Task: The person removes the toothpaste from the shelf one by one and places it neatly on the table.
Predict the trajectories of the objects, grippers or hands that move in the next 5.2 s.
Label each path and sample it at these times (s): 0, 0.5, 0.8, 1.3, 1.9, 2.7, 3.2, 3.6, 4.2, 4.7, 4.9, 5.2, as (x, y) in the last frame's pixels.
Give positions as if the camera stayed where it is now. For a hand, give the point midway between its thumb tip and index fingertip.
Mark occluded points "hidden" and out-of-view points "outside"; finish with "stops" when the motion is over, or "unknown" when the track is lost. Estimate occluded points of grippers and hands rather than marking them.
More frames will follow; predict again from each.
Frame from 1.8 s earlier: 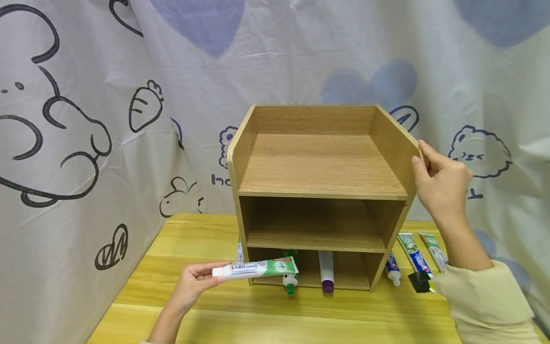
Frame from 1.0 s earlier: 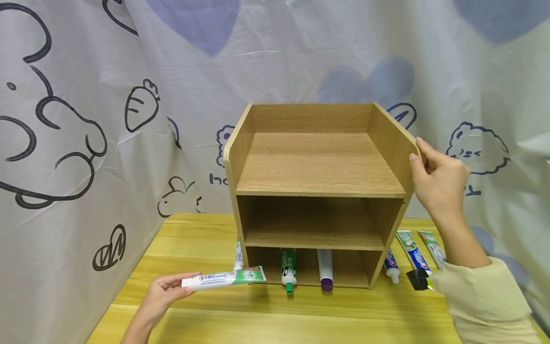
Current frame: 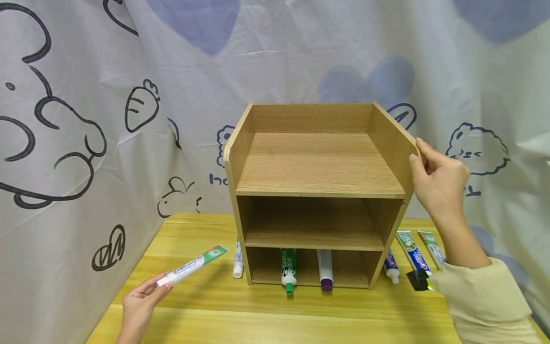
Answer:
white and green toothpaste tube: (192, 267) (200, 258) (203, 254) (207, 249) (213, 248) (222, 249) stops
left hand: (173, 272) (186, 263) (191, 259) (198, 252) (207, 250) (219, 259) (217, 256) (218, 252) (226, 263) (244, 274) (255, 275) (270, 275)

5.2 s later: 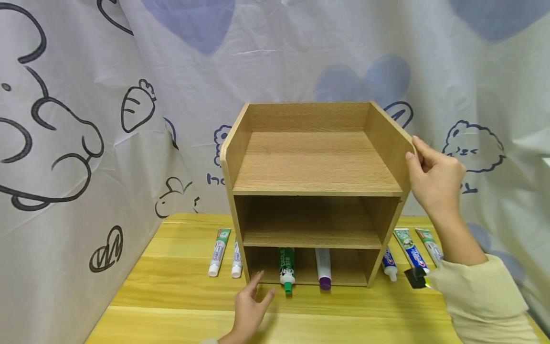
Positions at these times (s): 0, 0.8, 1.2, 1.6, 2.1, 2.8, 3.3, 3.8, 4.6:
green and yellow toothpaste tube: (287, 267) (287, 267) (287, 267) (287, 268) (287, 267) (286, 268) (281, 275) (280, 275) (273, 278)
left hand: (268, 275) (286, 276) (289, 275) (287, 275) (286, 271) (284, 278) (273, 285) (275, 287) (261, 289)

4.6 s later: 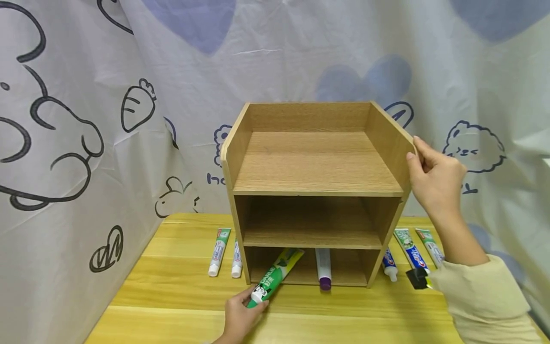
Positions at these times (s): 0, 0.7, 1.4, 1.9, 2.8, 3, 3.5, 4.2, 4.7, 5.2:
green and yellow toothpaste tube: (274, 276) (261, 278) (243, 284) (228, 286) (197, 289) (191, 285) (180, 274) (177, 258) (179, 248) (186, 243)
left hand: (262, 288) (243, 287) (223, 285) (207, 283) (175, 284) (168, 282) (161, 274) (164, 258) (167, 248) (176, 242)

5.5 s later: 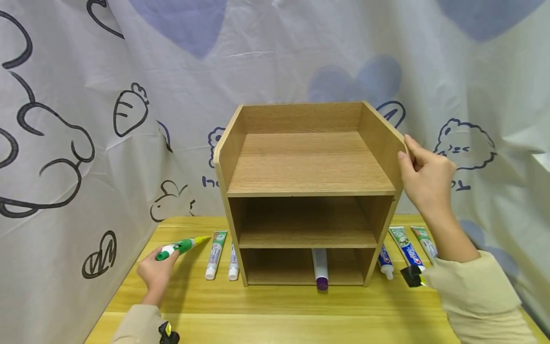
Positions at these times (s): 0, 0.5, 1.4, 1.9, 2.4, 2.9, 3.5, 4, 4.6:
green and yellow toothpaste tube: (183, 246) (189, 248) (194, 253) stops
left hand: (175, 246) (183, 254) (191, 268) (187, 262) (201, 264) (234, 284) (273, 284) (297, 280) (315, 269)

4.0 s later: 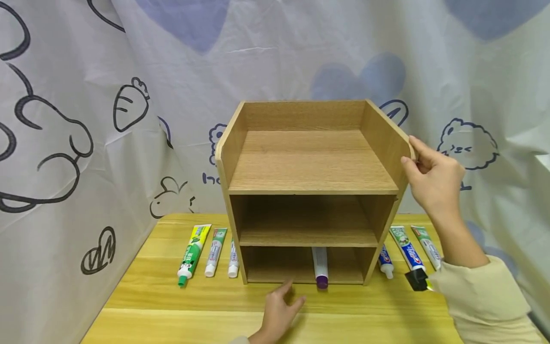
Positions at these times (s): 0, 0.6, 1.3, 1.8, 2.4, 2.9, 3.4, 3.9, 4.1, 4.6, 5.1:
white toothpaste tube with purple cap: (321, 265) (321, 265) (320, 265) (321, 264) (322, 264) (319, 266) (314, 268) (309, 269) (307, 270) (304, 273) (300, 277)
left hand: (296, 280) (314, 270) (319, 270) (319, 268) (318, 270) (314, 272) (307, 274) (300, 275) (295, 276) (288, 277) (280, 277)

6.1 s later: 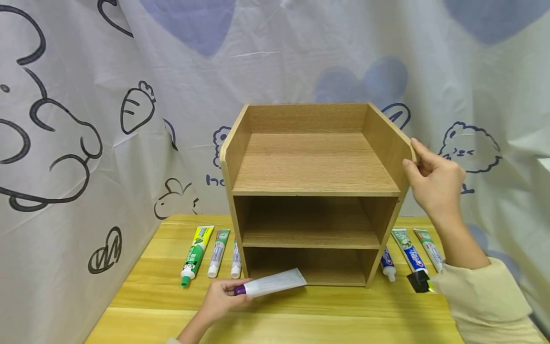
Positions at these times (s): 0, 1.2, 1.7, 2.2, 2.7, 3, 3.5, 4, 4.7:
white toothpaste tube with purple cap: (271, 284) (221, 291) (199, 281) (185, 261) (174, 254) (170, 252) (168, 256) (172, 253) (175, 249)
left hand: (250, 284) (201, 288) (178, 283) (169, 269) (162, 261) (162, 258) (161, 260) (166, 260) (171, 263)

